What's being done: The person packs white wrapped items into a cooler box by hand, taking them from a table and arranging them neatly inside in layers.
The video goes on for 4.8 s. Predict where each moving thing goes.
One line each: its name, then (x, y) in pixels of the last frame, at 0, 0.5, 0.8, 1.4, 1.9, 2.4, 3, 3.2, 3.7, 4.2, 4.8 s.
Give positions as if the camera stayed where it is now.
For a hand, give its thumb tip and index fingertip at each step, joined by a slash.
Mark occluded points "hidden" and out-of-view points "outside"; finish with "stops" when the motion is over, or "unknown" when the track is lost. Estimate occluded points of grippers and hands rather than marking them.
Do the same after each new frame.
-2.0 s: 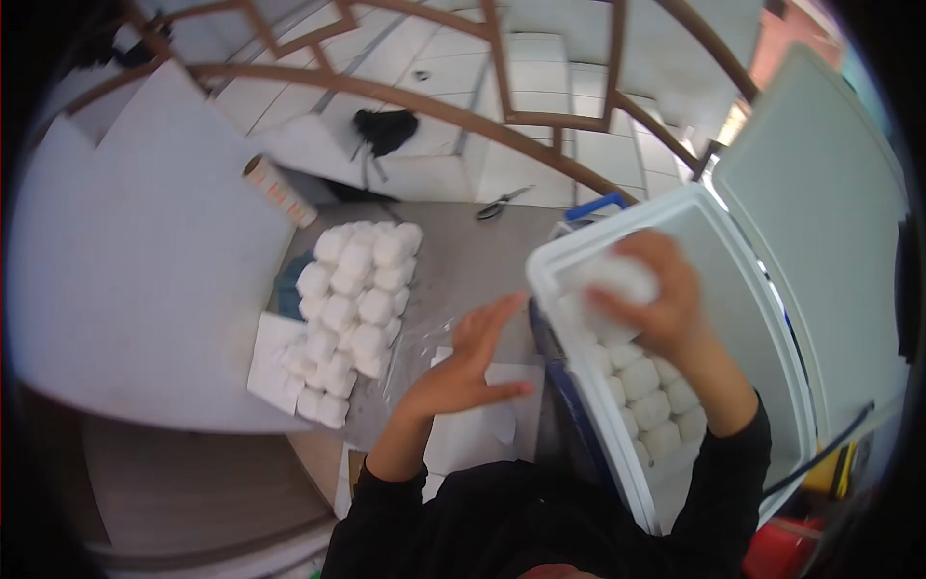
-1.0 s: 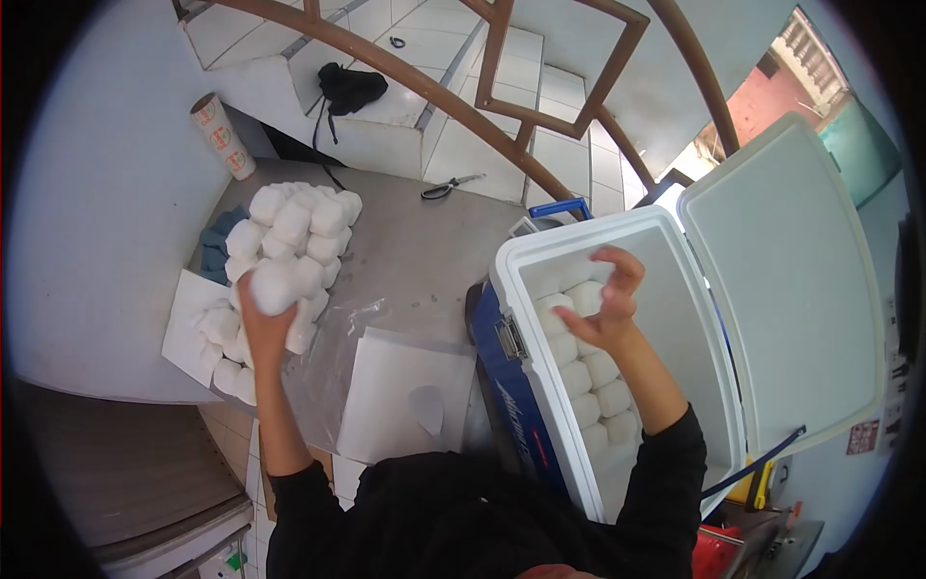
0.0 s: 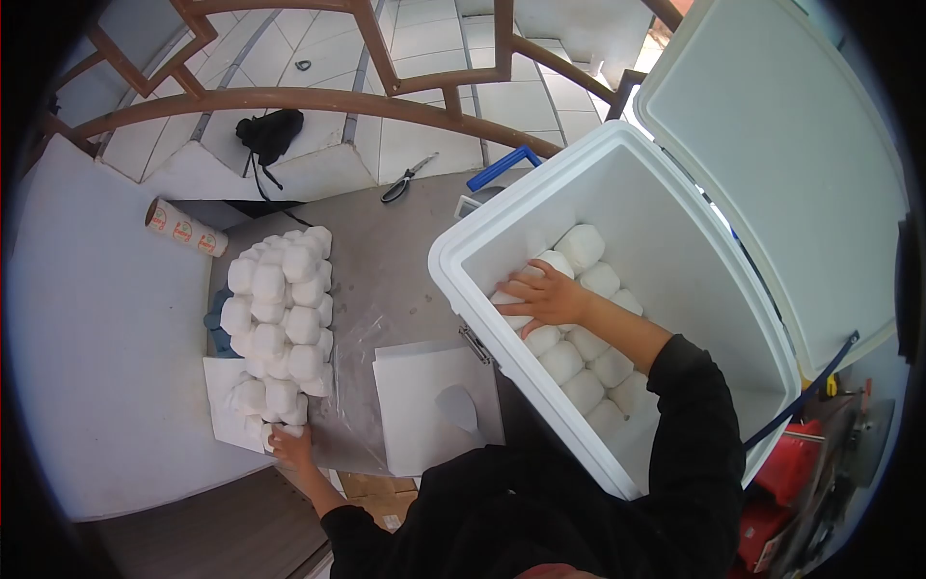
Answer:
white wrapped bundle: (288, 431) (304, 426) (402, 424) (608, 289) (607, 267) (607, 271) stops
white wrapped bundle: hidden hidden hidden hidden (251, 424) (237, 427) (434, 504) (524, 458) (566, 308) stops
white wrapped bundle: (274, 441) (274, 441) (274, 441) (274, 441) (274, 441) (274, 441) (274, 441) (274, 441) (278, 437) (280, 446) (297, 433)
left hand: (308, 425)/(271, 424) (327, 429)/(297, 416) (431, 437)/(358, 389) (262, 402)/(238, 413) (268, 423)/(245, 422) (250, 425)/(229, 420) (455, 519)/(454, 444) (380, 462)/(382, 393) (294, 440)/(260, 434) (294, 442)/(272, 447) (319, 439)/(279, 427)
right hand: (526, 338)/(496, 311) (514, 325)/(503, 278) (440, 442)/(371, 416) (603, 325)/(590, 304) (608, 300)/(584, 273) (552, 298)/(522, 263) (466, 528)/(397, 491) (536, 469)/(488, 445) (569, 342)/(550, 320) (586, 339)/(555, 330) (590, 324)/(555, 323)

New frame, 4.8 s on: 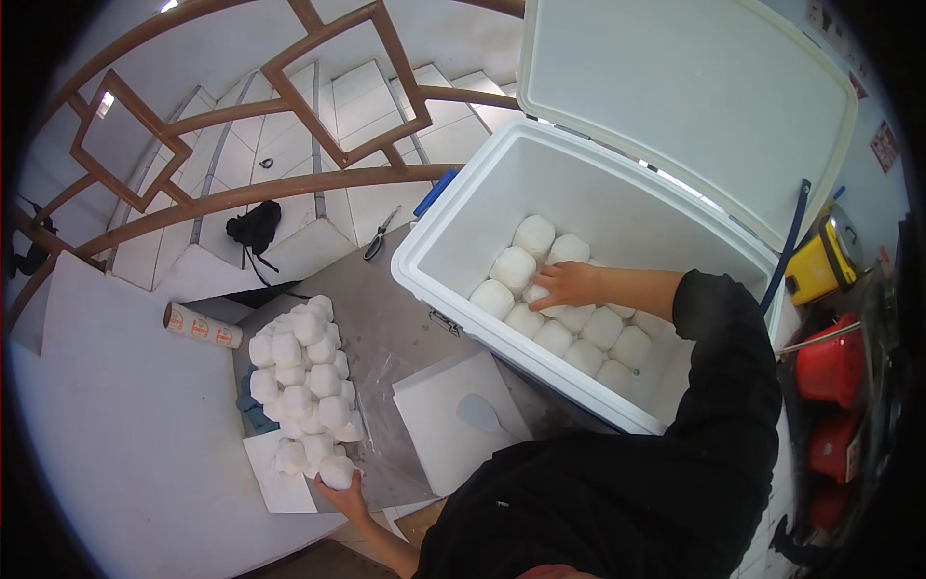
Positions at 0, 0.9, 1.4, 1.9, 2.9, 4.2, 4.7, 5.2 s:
white wrapped bundle: (337, 472) (444, 336) (521, 320) (516, 313) stops
white wrapped bundle: hidden hidden hidden (333, 460) (440, 384) (590, 269) stops
white wrapped bundle: hidden hidden hidden hidden (286, 477) (433, 336) (570, 313) (571, 306)
left hand: (357, 472)/(319, 470) (464, 399)/(367, 322) (327, 486)/(308, 496) (334, 465)/(324, 467) (412, 433)/(359, 394) (471, 380)/(361, 319) (340, 443)/(314, 450) (359, 424)/(342, 427)
right hand: (564, 297)/(530, 306) (475, 349)/(415, 345) (539, 349)/(508, 335) (547, 284)/(580, 266) (424, 428)/(361, 429) (464, 356)/(390, 366) (591, 326)/(557, 327) (553, 285)/(525, 264)

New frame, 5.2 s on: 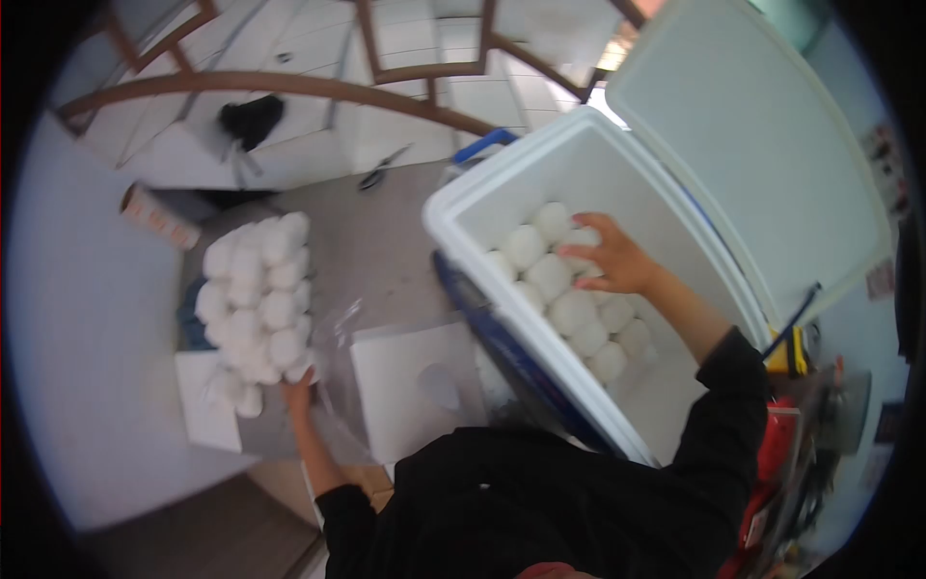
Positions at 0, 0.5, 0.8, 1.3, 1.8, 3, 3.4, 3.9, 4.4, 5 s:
white wrapped bundle: (298, 371) (304, 381) (487, 379) (552, 341) (546, 334) stops
white wrapped bundle: hidden (324, 350) (324, 350) (332, 339) (368, 307) hidden hidden hidden (625, 308) (625, 308)
white wrapped bundle: hidden hidden hidden hidden hidden (293, 332) (304, 352) (604, 309) (588, 336) (593, 335)
white wrapped bundle: hidden hidden hidden hidden hidden hidden hidden (303, 362) (302, 359) (537, 371)
left hand: (306, 366)/(286, 364) (327, 385)/(300, 383) (436, 413)/(432, 368) (348, 346)/(307, 341) (399, 331)/(350, 291) (305, 325)/(273, 344) (333, 353)/(291, 349) (337, 357)/(290, 334) (316, 360)/(285, 348) (446, 413)/(462, 343)
right hand: (577, 286)/(560, 257) (525, 361)/(518, 417) (496, 378)/(455, 375) (557, 374)/(535, 347) (558, 306)/(536, 278) (606, 332)/(587, 297) (540, 374)/(547, 361) (609, 343)/(587, 303) (591, 357)/(572, 331) (540, 419)/(527, 427)

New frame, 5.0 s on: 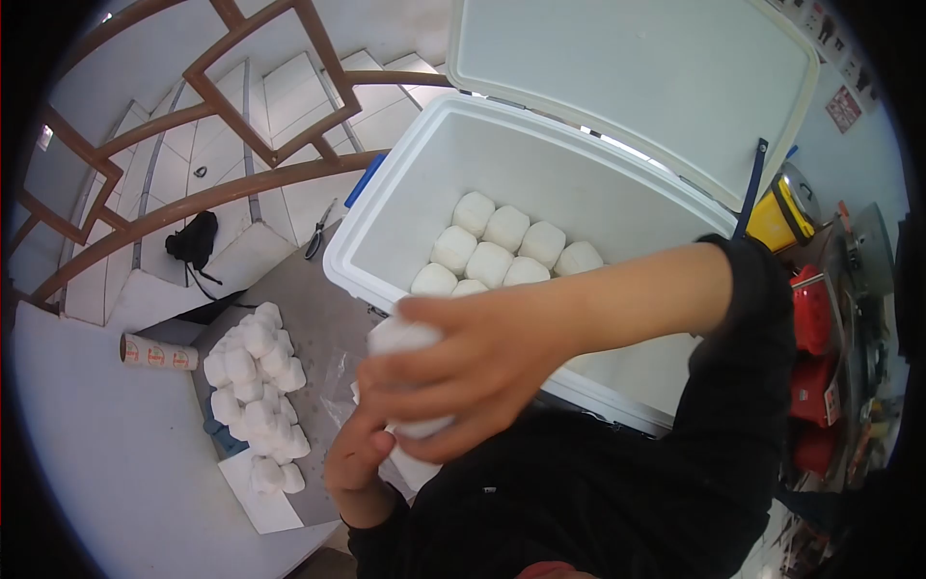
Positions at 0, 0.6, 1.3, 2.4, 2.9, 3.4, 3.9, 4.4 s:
white wrapped bundle: (409, 373) (567, 345) (553, 343) (578, 306) (563, 343) (548, 333) (553, 341) (538, 332)
left hand: (369, 431)/(378, 367) (310, 411)/(312, 403) (342, 405)/(339, 397) (400, 390)/(392, 376) (394, 406)/(389, 394) (377, 399)/(372, 390) (386, 393)/(382, 384) (383, 393)/(379, 386)
right hand: (438, 416)/(413, 428) (572, 370)/(551, 357) (574, 362)/(529, 348) (578, 344)/(569, 309) (561, 339)/(579, 335) (549, 327)/(555, 333) (547, 336)/(573, 339) (544, 329)/(550, 332)

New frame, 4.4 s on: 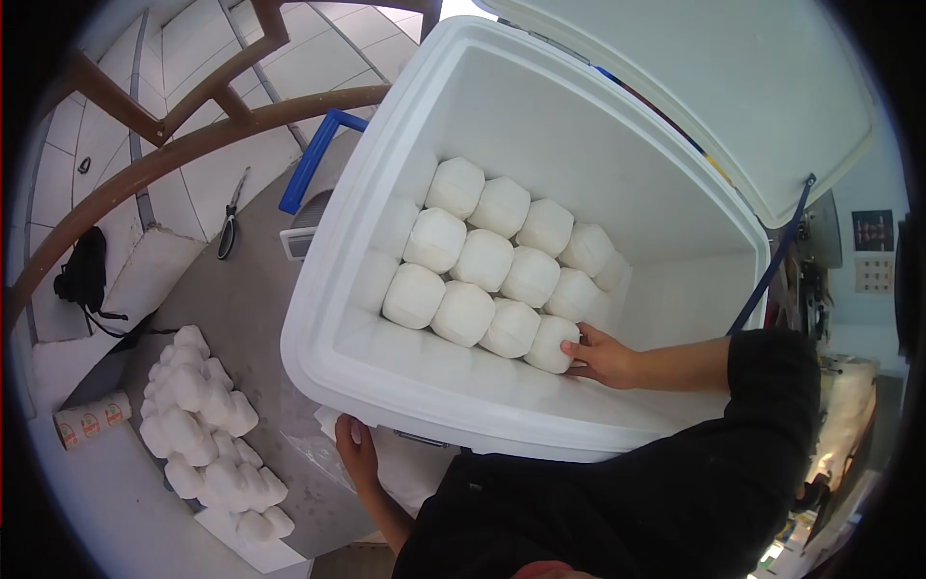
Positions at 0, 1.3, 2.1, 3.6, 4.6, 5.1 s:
white wrapped bundle: hidden (236, 423) (371, 550) (618, 266) stops
white wrapped bundle: hidden hidden hidden (348, 489) (641, 334) (596, 322)
blue and white cooler box: (521, 253) (521, 253) (521, 253) (573, 281) (564, 290) (564, 290)
left hand: (360, 424)/(353, 415) (268, 410)/(228, 428) (437, 541)/(320, 555) (225, 421)/(176, 417) outside/(371, 533) (353, 501)/(340, 487)
right hand: (562, 341)/(556, 333) (727, 206)/(696, 155) unknown

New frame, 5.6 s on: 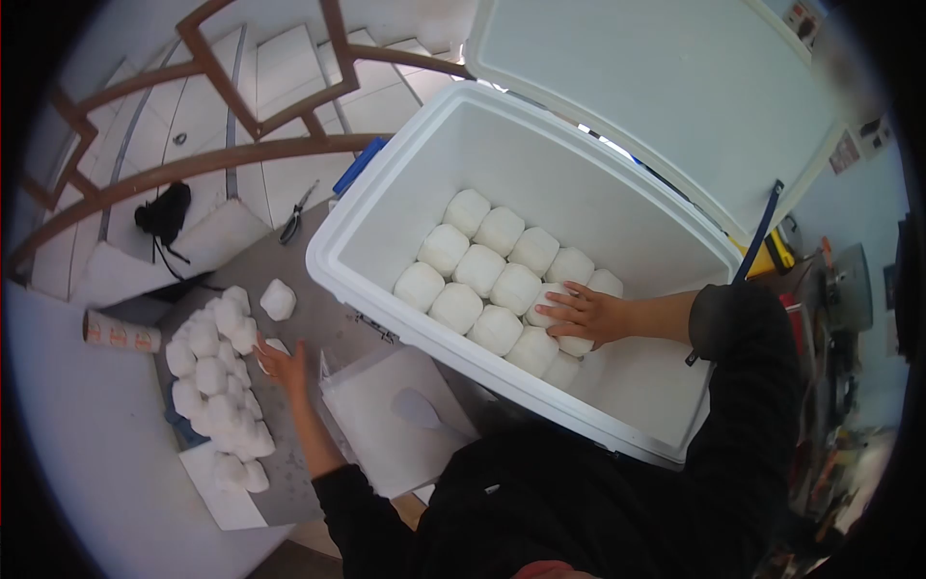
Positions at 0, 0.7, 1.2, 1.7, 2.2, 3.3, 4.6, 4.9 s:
white wrapped bundle: (273, 353) (520, 372) (600, 392) (552, 374) (553, 380) (632, 393) hidden hidden
white wrapped bundle: hidden hidden hidden hidden hidden hidden (184, 488) (270, 332)
left hand: (300, 342)/(271, 332) (549, 429)/(529, 342) (618, 399)/(614, 379) (584, 390)/(589, 375) (594, 367)/(590, 355) (636, 256)/(650, 211) (218, 507)/(155, 466) (208, 441)/(171, 436)
right hand: (592, 349)/(552, 332) (647, 183)/(633, 156) (662, 158)/(654, 149) (664, 161)/(653, 153) (655, 172)/(644, 166) (690, 199)/(685, 174) (178, 506)/(151, 433) (223, 347)/(257, 197)

